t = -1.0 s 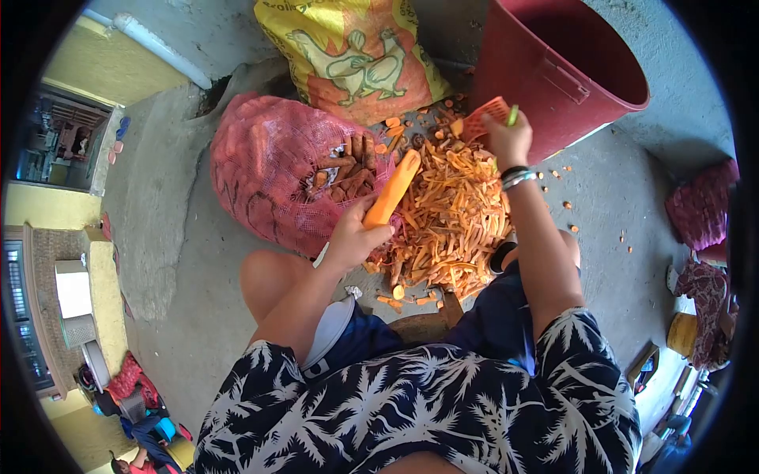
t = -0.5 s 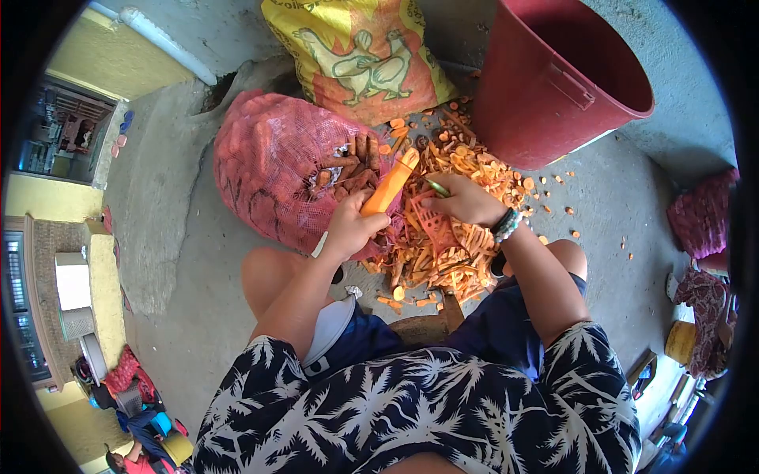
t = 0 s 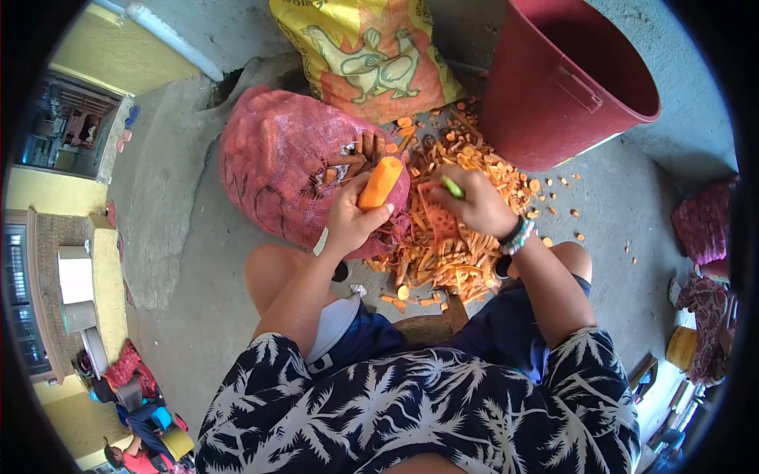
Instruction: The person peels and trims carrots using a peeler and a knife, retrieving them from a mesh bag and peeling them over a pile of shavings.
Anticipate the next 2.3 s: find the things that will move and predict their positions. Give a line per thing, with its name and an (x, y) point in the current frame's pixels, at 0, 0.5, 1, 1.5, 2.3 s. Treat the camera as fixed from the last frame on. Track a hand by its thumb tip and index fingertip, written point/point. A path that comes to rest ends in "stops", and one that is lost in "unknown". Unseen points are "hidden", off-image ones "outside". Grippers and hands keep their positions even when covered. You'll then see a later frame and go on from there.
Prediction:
peeled carrot: (379, 185) (385, 195) (393, 190) (384, 200) (380, 205)
green-handled knife: (451, 185) (454, 185) (421, 190) (468, 160) (474, 145)
orange-red plastic peeler: (440, 216) (473, 223) (428, 222) (488, 207) (458, 190)
left hand: (390, 209)/(385, 184) (395, 215)/(392, 202) (396, 216)/(394, 199) (396, 218)/(391, 202) (392, 217)/(385, 210)
right hand: (441, 189)/(444, 185) (456, 195)/(464, 191) (434, 202)/(430, 190) (479, 171)/(484, 171) (460, 160)/(456, 161)

